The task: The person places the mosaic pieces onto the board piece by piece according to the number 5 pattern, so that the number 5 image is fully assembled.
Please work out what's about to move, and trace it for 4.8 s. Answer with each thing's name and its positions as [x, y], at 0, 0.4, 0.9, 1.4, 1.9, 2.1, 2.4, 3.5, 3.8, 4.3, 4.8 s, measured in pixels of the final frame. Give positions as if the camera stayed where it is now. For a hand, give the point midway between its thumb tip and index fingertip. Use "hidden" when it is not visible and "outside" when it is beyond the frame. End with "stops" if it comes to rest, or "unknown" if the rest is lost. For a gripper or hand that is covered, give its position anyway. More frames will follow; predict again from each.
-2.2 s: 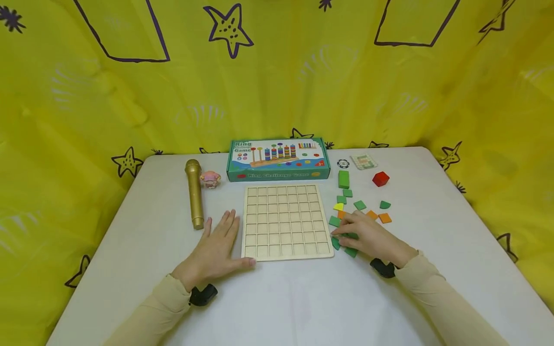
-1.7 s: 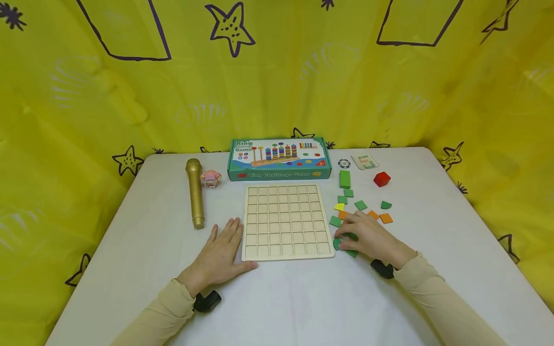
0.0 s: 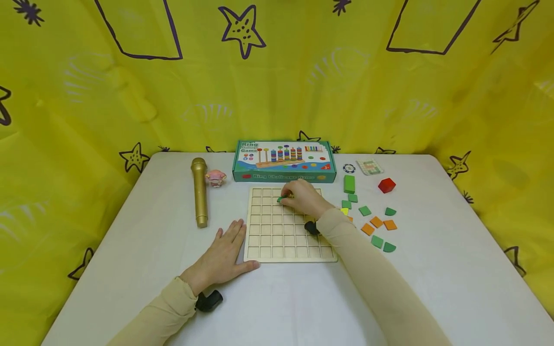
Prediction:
green square tile: [353, 198] [353, 198] [353, 198] [353, 198] [353, 198] [353, 198] [353, 198] [352, 198] [354, 199] [318, 190] [286, 200]
right hand: [285, 201] [279, 204] [279, 202] [278, 201] [283, 197] [307, 192] [350, 194] [357, 201] [360, 201] [325, 194] [292, 201]

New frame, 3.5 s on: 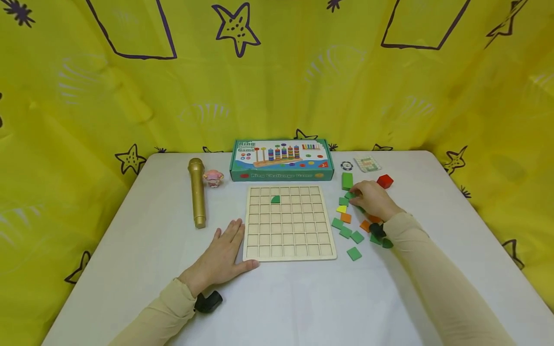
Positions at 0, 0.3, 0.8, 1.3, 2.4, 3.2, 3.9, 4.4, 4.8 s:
green square tile: [350, 195] [352, 196] [316, 188] [284, 199] stops
green square tile: hidden hidden hidden hidden [362, 208] [340, 191] [294, 199] stops
right hand: [355, 198] [358, 199] [323, 191] [290, 200] [369, 206] [343, 192] [299, 200] [304, 200] [351, 199]

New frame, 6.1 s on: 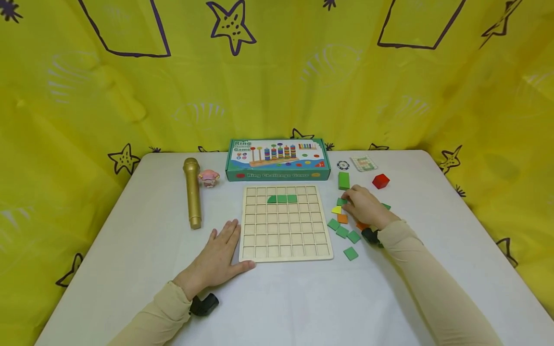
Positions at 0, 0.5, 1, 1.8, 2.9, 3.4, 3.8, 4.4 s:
green square tile: [341, 202] [309, 196] [302, 198] stops
orange square tile: [371, 218] [371, 218] [371, 218] hidden [370, 216] [370, 214] [314, 206] [272, 208]
right hand: [347, 203] [315, 197] [307, 199] [340, 196] [376, 217] [373, 218] [319, 208] [275, 211]

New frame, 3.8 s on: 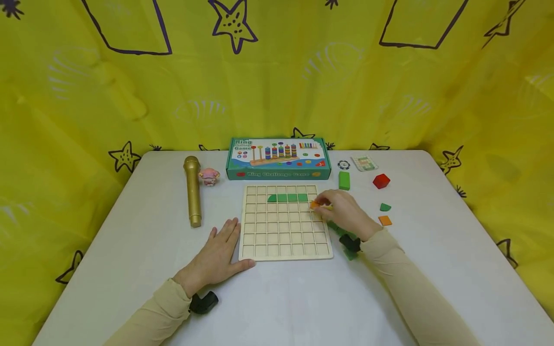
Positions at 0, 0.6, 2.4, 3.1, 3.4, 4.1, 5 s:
orange square tile: [314, 205] [272, 207] stops
orange square tile: [342, 218] [342, 218] [336, 212] [272, 216] stops
orange square tile: [362, 224] [362, 224] [362, 224] [362, 224] [362, 224] [362, 224] [351, 211]
right hand: [319, 207] [275, 210] [339, 214] [276, 219] [275, 222] [354, 220] [355, 214]

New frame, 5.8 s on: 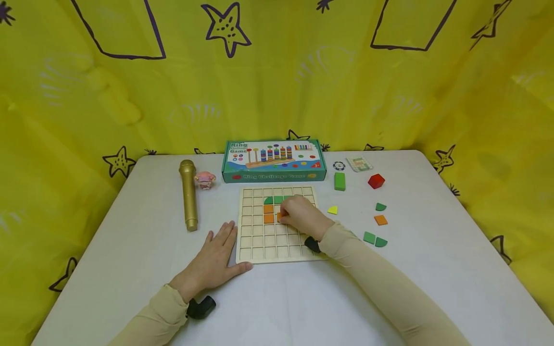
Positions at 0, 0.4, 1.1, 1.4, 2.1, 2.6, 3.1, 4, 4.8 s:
orange square tile: [381, 220] [381, 220] [380, 219] [375, 216] [291, 218] stops
yellow quarter-circle tile: [333, 210] [333, 210] [333, 210] [333, 210] [333, 210] [333, 210] [337, 209] [322, 207] [301, 217]
right hand: [284, 220] [290, 222] [386, 224] [380, 220] [296, 219] [297, 219] [337, 212] [325, 210] [309, 217]

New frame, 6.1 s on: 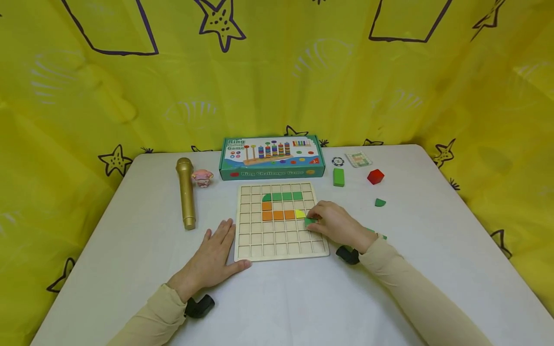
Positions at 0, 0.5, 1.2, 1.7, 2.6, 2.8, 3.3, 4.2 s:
green square tile: hidden hidden [337, 228] [315, 232] [304, 235] [304, 235] [304, 235] hidden
green square tile: [348, 234] [348, 234] [348, 234] [348, 234] [348, 234] [348, 234] [346, 231] [292, 247]
right hand: [311, 224] [305, 229] [342, 232] [321, 234] [329, 231] [348, 228] [351, 235] [299, 252]

